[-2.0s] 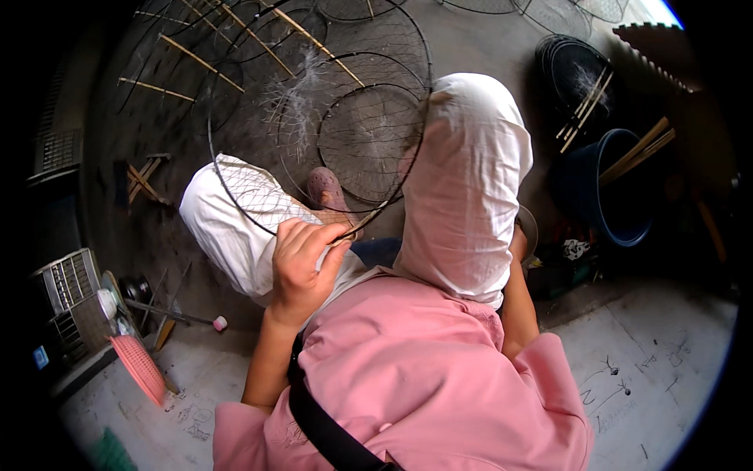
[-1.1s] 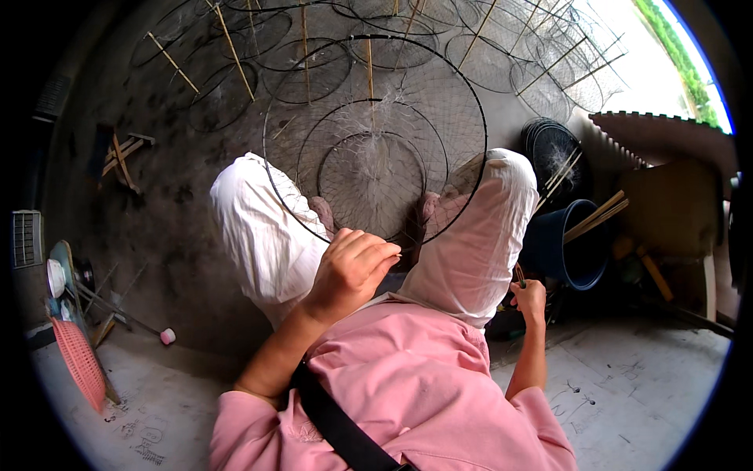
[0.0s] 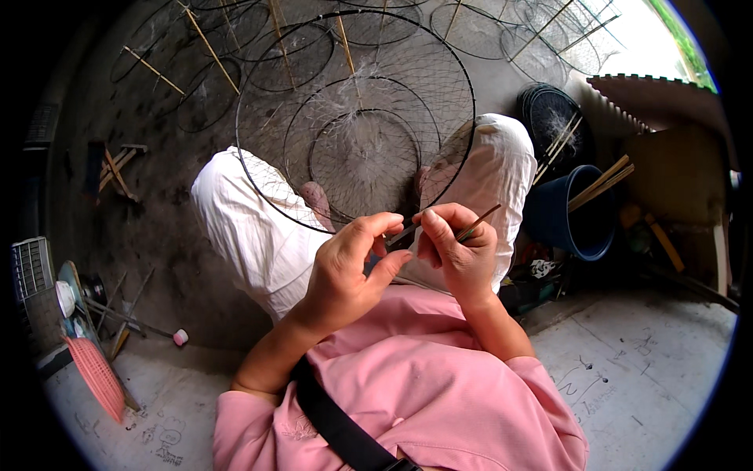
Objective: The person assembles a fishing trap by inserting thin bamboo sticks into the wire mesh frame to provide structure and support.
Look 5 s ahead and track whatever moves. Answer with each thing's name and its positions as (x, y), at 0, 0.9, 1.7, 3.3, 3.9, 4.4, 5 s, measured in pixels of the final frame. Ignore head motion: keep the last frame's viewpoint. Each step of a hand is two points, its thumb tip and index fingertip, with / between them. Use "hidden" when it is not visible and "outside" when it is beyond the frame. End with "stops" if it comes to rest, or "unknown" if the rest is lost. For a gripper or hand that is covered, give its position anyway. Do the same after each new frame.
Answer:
round wire-hoop mesh fish trap: (356, 122) (335, 125) (341, 124) (337, 132) (352, 119) (362, 108) (388, 73)
bamboo netting shuttle with green twine: (453, 239) (457, 255) (403, 272) (421, 266) (441, 212) (456, 205) (456, 211)
left hand: (394, 255)/(388, 222) (320, 240)/(332, 238) (356, 245)/(358, 237) (358, 254)/(354, 241) (356, 228)/(351, 223) (373, 222)/(373, 212) (393, 163)/(393, 158)
right hand: (415, 212)/(407, 220) (415, 264)/(402, 242) (368, 251)/(368, 235) (374, 252)/(374, 250) (415, 194)/(395, 212) (428, 191)/(412, 207) (441, 222)/(455, 226)

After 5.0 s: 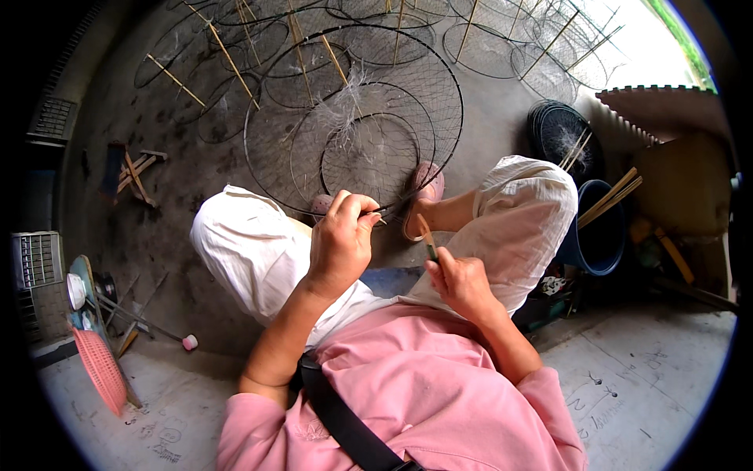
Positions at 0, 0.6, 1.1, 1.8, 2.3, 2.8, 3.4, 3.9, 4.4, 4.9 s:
round wire-hoop mesh fish trap: (355, 120) (367, 111) (361, 113) (358, 122) (365, 120) (360, 128) (350, 134) (333, 124) (346, 114) (342, 110)
bamboo netting shuttle with green twine: (432, 251) (409, 237) (398, 219) (482, 174) (417, 229) (417, 228) (454, 292) (418, 258) (392, 234) (384, 219)
left hand: (362, 210)/(360, 206) (374, 203)/(372, 199) (372, 206)/(372, 196) (369, 213)/(375, 206) (370, 206)/(375, 202) (369, 217)/(372, 214) (367, 220)/(367, 215) (349, 207)/(350, 204) (358, 203)/(352, 184) (357, 201)/(352, 178)
right hand: (416, 262)/(430, 265) (395, 252)/(411, 251) (387, 231)/(398, 226) (450, 180)/(444, 174) (415, 233)/(416, 224) (415, 232)/(414, 223) (406, 280)/(411, 262) (516, 398)/(494, 404) (380, 247)/(391, 243) (375, 231)/(385, 227)

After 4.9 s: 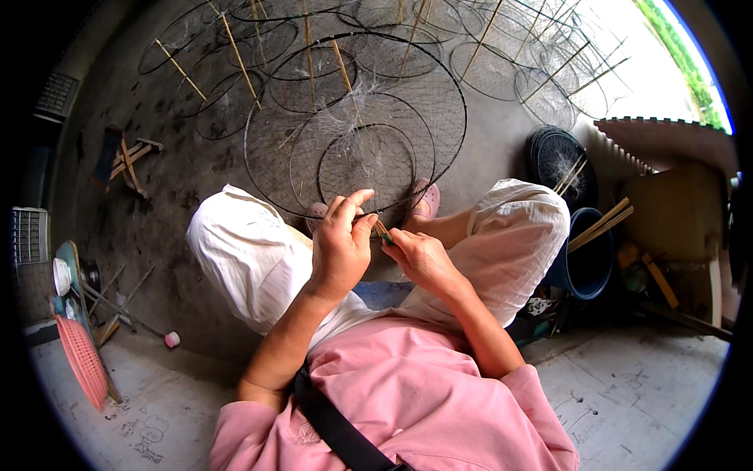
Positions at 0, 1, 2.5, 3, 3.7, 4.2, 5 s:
round wire-hoop mesh fish trap: (355, 125) (359, 128) (368, 138) (366, 134) (370, 131) (353, 131) (357, 134)
bamboo netting shuttle with green twine: (386, 237) (387, 231) (471, 265) (430, 210) (428, 269) (373, 158) (435, 262)
left hand: (363, 218)/(359, 195) (364, 221)/(367, 199) (373, 226)/(373, 220) (375, 225)/(370, 219) (384, 231)/(388, 220) (369, 237)/(372, 233) (365, 228)/(362, 220)
right hand: (376, 248)/(386, 245) (379, 243)/(390, 238) (435, 277)/(426, 282) (391, 208)/(393, 225) (381, 259)/(386, 260) (340, 179)/(343, 168) (405, 265)/(419, 281)

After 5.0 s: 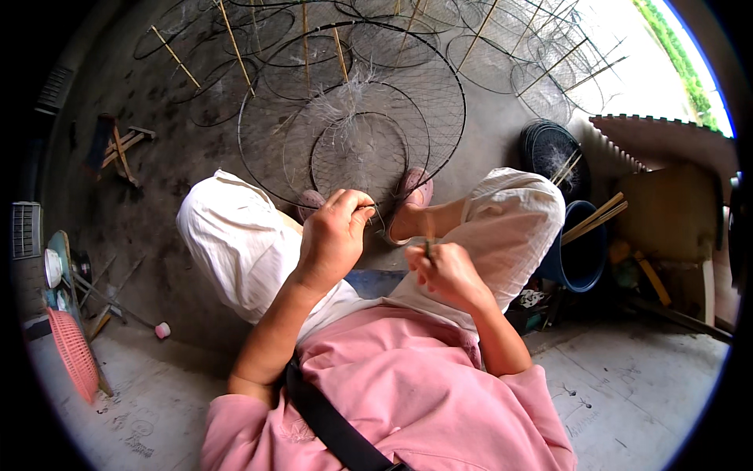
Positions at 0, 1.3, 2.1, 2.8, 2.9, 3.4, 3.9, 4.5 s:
bamboo netting shuttle with green twine: (428, 248) (394, 265) (407, 207) (431, 142) (460, 164) (482, 265) (405, 251) (415, 186)
left hand: (357, 211)/(355, 203) (371, 207)/(371, 202) (370, 198)/(372, 189) (374, 213)/(383, 197) (370, 212)/(380, 197) (371, 209)/(369, 207) (383, 210)/(380, 207) (384, 215)/(386, 197)
right hand: (397, 251)/(412, 268) (397, 257)/(394, 238) (376, 214)/(373, 220) (391, 146)/(398, 145) (418, 148)/(418, 158) (441, 254)/(444, 266) (372, 264)/(389, 283) (429, 213)/(434, 195)

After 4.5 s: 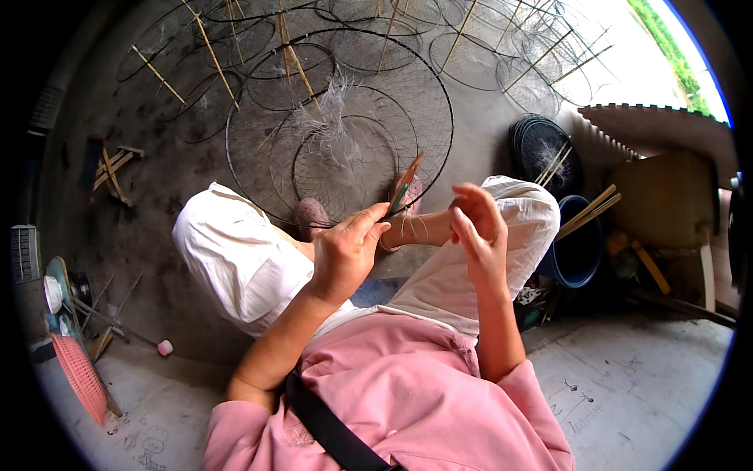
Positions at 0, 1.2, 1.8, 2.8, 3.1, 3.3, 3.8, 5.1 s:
round wire-hoop mesh fish trap: (340, 125) (337, 126) (332, 127) (340, 127) (349, 119) (351, 118) (353, 124) (362, 130)
bamboo netting shuttle with green twine: (401, 193) (427, 215) (442, 223) (469, 276) (398, 252) (394, 236) (478, 167) (409, 249)
left hand: (372, 224)/(372, 206) (367, 221)/(374, 209) (361, 217)/(366, 210) (363, 213)/(364, 212) (364, 205)/(368, 197) (364, 205)/(367, 184) (371, 217)/(377, 205) (377, 221)/(382, 215)
right hand: (416, 220)/(420, 201) (388, 212)/(395, 221) (393, 210)/(401, 215) (443, 285)/(447, 280) (387, 268)/(399, 269) (381, 252)/(391, 253) (460, 162)/(452, 169) (396, 250)/(394, 236)

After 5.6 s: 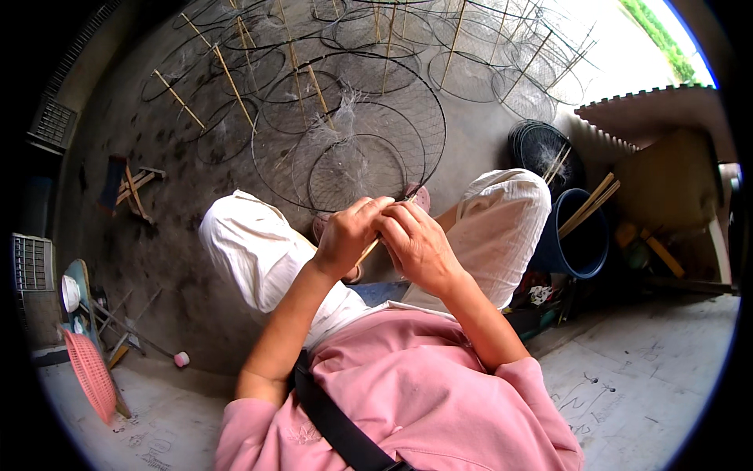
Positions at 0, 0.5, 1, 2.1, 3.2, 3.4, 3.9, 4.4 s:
round wire-hoop mesh fish trap: (349, 132) (339, 135) (343, 133) (326, 138) (334, 122) (335, 125) (340, 126) (350, 124)
bamboo netting shuttle with green twine: (376, 243) (387, 254) (409, 196) hidden (382, 220) (365, 173) (424, 195) (393, 211)
left hand: (372, 219)/(376, 199) (363, 209)/(366, 203) (363, 207)/(366, 200) (350, 194)/(358, 185) (352, 189)/(350, 172) (354, 195)/(352, 178) (356, 190)/(360, 182) (368, 190)/(369, 184)
right hand: (373, 243)/(366, 224) (373, 253)/(370, 239) (377, 191)/(381, 200) (377, 369)/(387, 364) (372, 234)/(379, 238) (372, 201)/(381, 192) (413, 181)/(410, 187) (377, 222)/(383, 221)

